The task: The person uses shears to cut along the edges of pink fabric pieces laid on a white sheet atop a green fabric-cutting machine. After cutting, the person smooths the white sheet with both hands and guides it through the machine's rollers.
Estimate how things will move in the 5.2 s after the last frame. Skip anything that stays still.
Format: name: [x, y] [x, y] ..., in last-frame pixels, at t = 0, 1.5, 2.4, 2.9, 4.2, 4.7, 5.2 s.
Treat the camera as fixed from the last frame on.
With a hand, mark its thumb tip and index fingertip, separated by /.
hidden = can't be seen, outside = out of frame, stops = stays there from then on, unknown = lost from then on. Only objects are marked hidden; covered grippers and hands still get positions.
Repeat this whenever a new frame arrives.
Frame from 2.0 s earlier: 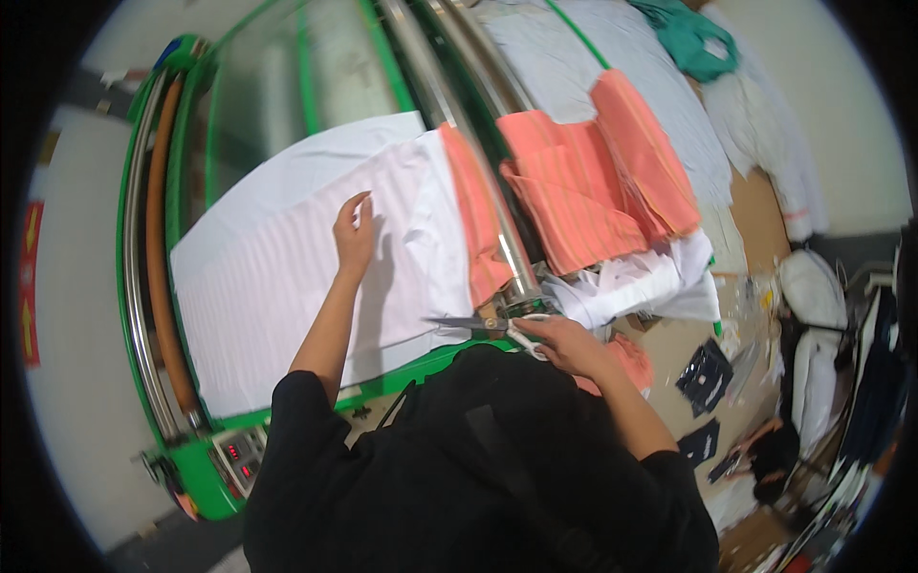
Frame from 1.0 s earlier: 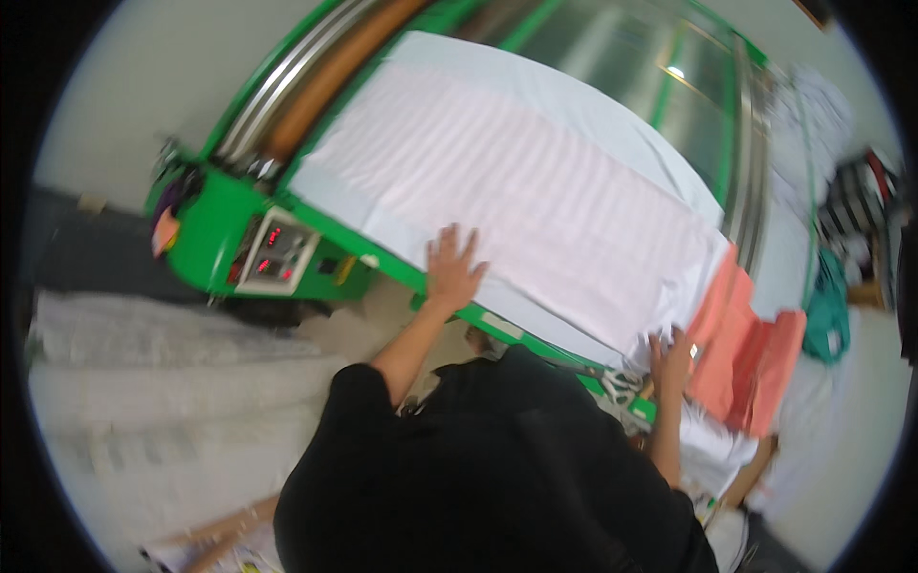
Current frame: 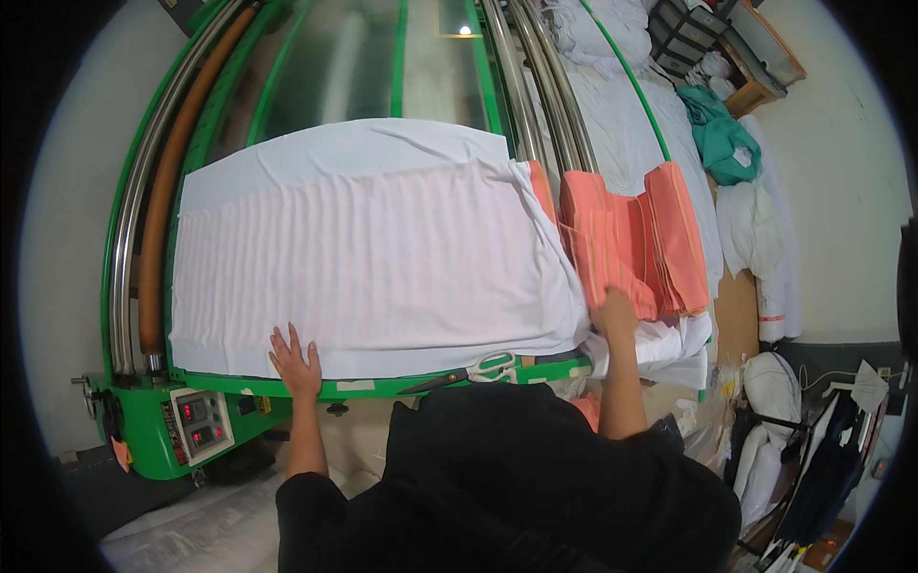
white fabric sheet: [373, 251] [344, 268] [351, 271] [304, 284] [270, 250] [265, 257] [276, 264]
left hand: [312, 344]/[290, 322] [323, 342]/[299, 321] [490, 347]/[473, 285] [294, 325]/[262, 305] [218, 310]/[195, 304] [226, 316]/[199, 305] [222, 309]/[200, 299]
right hand: [595, 299]/[606, 286] [571, 222]/[555, 227] [579, 271]/[591, 251] [424, 298]/[434, 249] [450, 150]/[484, 130] [466, 226]/[512, 208] [499, 277]/[549, 259]

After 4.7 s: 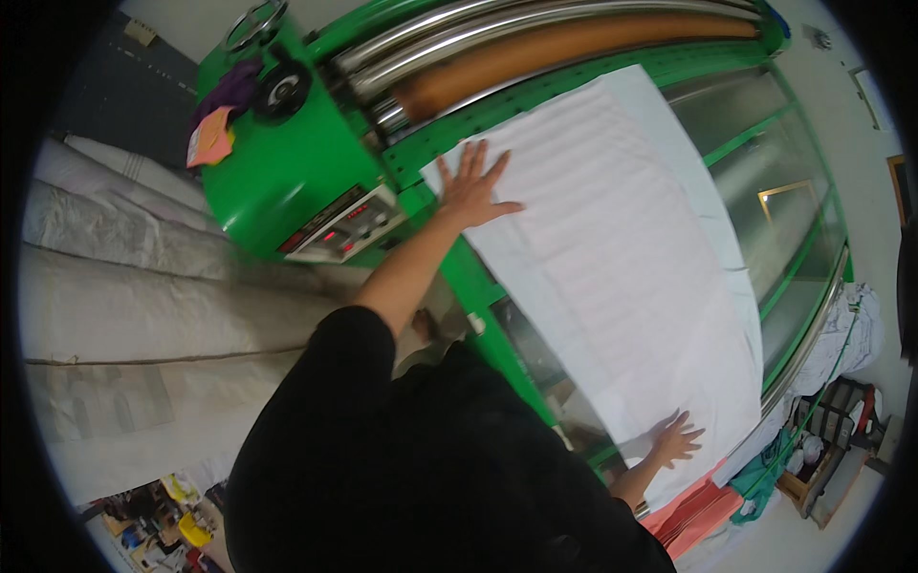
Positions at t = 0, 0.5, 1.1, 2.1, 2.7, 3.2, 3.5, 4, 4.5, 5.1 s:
white fabric sheet: [624, 258] [621, 269] [618, 244] [589, 197] [575, 195] [570, 193] [573, 196] [575, 209] [573, 193] [570, 193]
left hand: [518, 208]/[501, 152] [530, 206]/[511, 152] [523, 221]/[507, 158] [550, 151]/[512, 112] [543, 144]/[504, 100] [534, 136]/[502, 99] [530, 129]/[498, 97] unknown
right hand: [685, 410]/[703, 431] [651, 444]/[670, 464] [682, 344]/[722, 359] [571, 85]/[602, 70] [558, 81]/[586, 65] [556, 76]/[577, 59] [555, 70]/[582, 56] [555, 82]/[582, 66] [529, 92]/[534, 70] [504, 104]/[510, 79]

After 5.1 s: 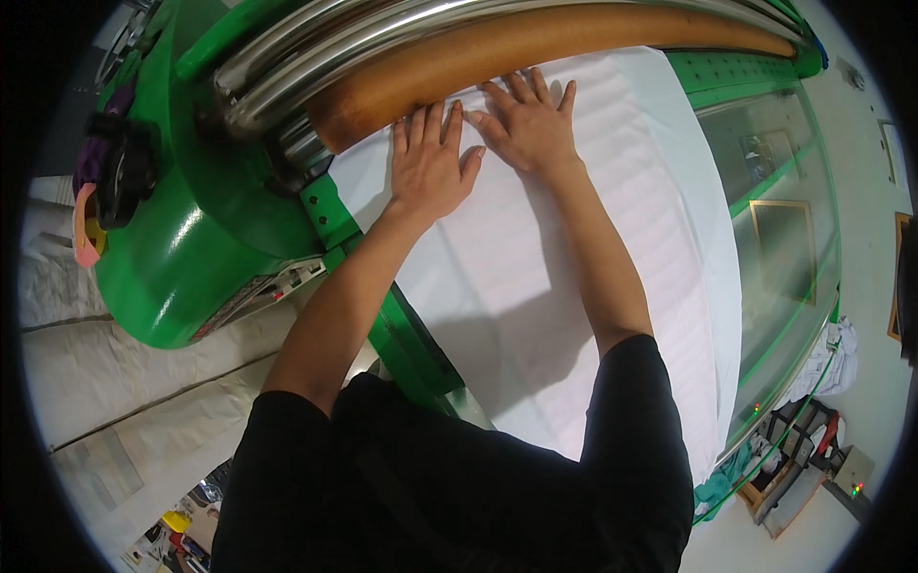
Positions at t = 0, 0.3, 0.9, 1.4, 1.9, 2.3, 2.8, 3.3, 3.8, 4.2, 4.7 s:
white fabric sheet: [552, 251] [556, 254] [561, 255] [559, 277] [549, 273] [551, 269] [552, 257] [550, 239] [560, 222] [553, 228] [548, 246]
left hand: [478, 148]/[455, 103] [482, 150]/[452, 107] [470, 152]/[450, 108] [457, 149]/[439, 105] [460, 149]/[449, 108] [460, 148]/[449, 108] [464, 151]/[456, 106] [474, 174]/[465, 110] [512, 151]/[488, 99] [517, 162]/[498, 110] [519, 155]/[493, 106]
right hand: [478, 113]/[491, 74] [545, 97]/[573, 64] [533, 94]/[565, 62] [525, 87]/[556, 58] [525, 85]/[556, 56] [527, 84]/[570, 59] [526, 83]/[577, 59] [532, 82]/[588, 62] [549, 81]/[604, 66] [558, 87]/[610, 68] [560, 81]/[607, 61]

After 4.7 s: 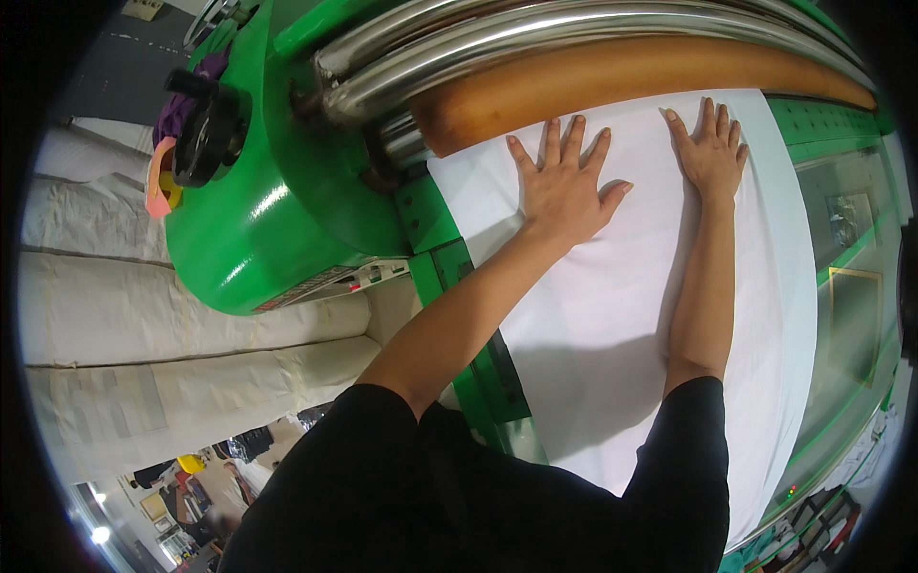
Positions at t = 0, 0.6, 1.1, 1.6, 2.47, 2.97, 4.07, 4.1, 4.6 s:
white fabric sheet: [638, 286] [651, 290] [657, 282] [677, 314] [680, 326] [681, 331] [652, 285] [651, 283] [657, 290]
right hand: [667, 116]/[712, 100] [677, 134]/[715, 113] [666, 137]/[712, 111] [686, 175]/[727, 153] [684, 212]/[723, 183] [686, 214]/[726, 190] [684, 231]/[738, 196] [683, 232]/[738, 196] [683, 223]/[744, 198]

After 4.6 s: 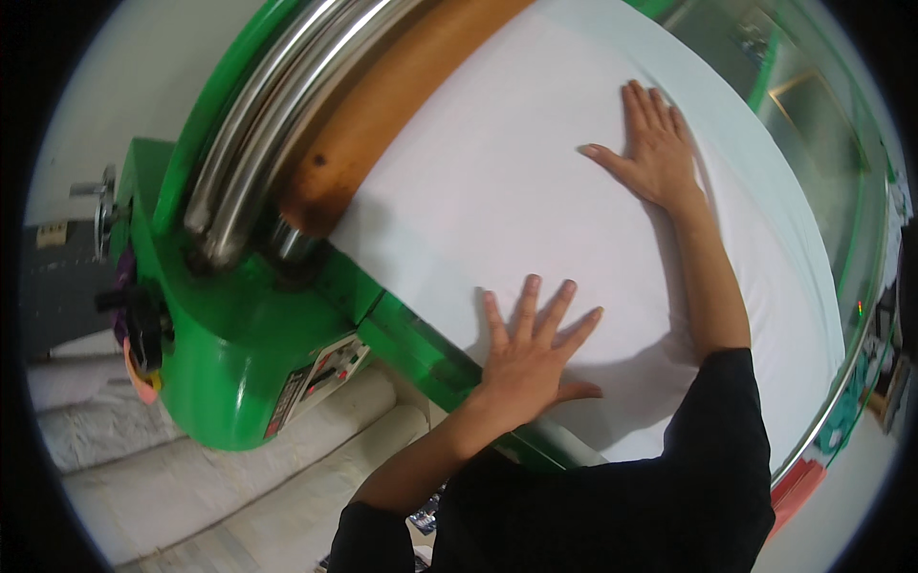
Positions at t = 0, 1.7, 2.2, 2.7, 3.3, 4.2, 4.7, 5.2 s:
white fabric sheet: [595, 229] [619, 184] [587, 256] [592, 254] [587, 246] [587, 248] [588, 246] [594, 243]
left hand: [595, 385]/[599, 304] [583, 154]/[559, 111] [552, 184]/[527, 138] [517, 201]/[487, 148] [508, 201]/[482, 149] [506, 193]/[474, 143] unknown
right hand: [585, 149]/[630, 85] [604, 80]/[601, 32] [582, 104]/[589, 59] [558, 112]/[576, 66] [542, 122]/[573, 61] unknown

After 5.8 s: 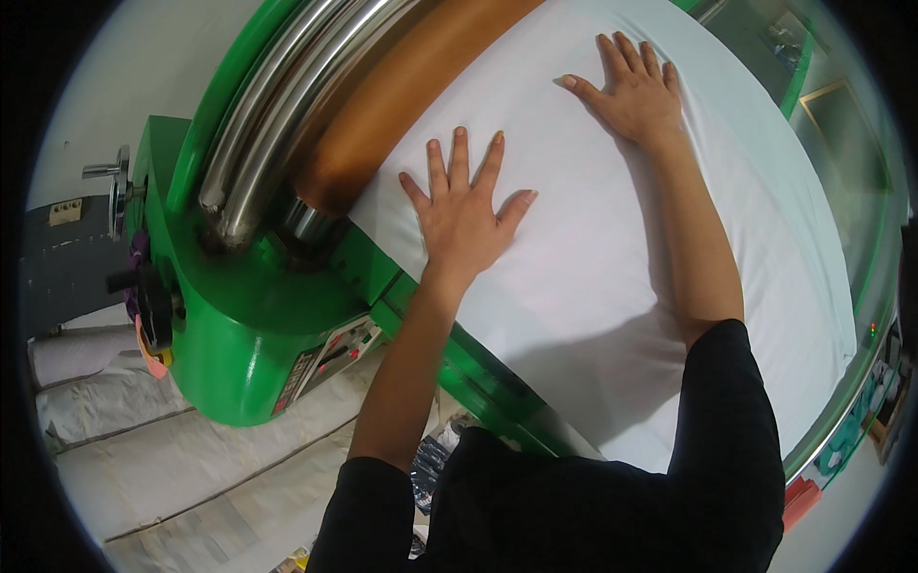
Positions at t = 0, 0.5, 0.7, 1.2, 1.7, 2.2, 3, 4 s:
right hand: [566, 84]/[606, 36] [562, 84]/[594, 34] [562, 83]/[588, 37] [562, 78]/[544, 38] [520, 77]/[547, 39] [524, 72]/[562, 18] [527, 64]/[570, 12] [512, 58]/[559, 10]

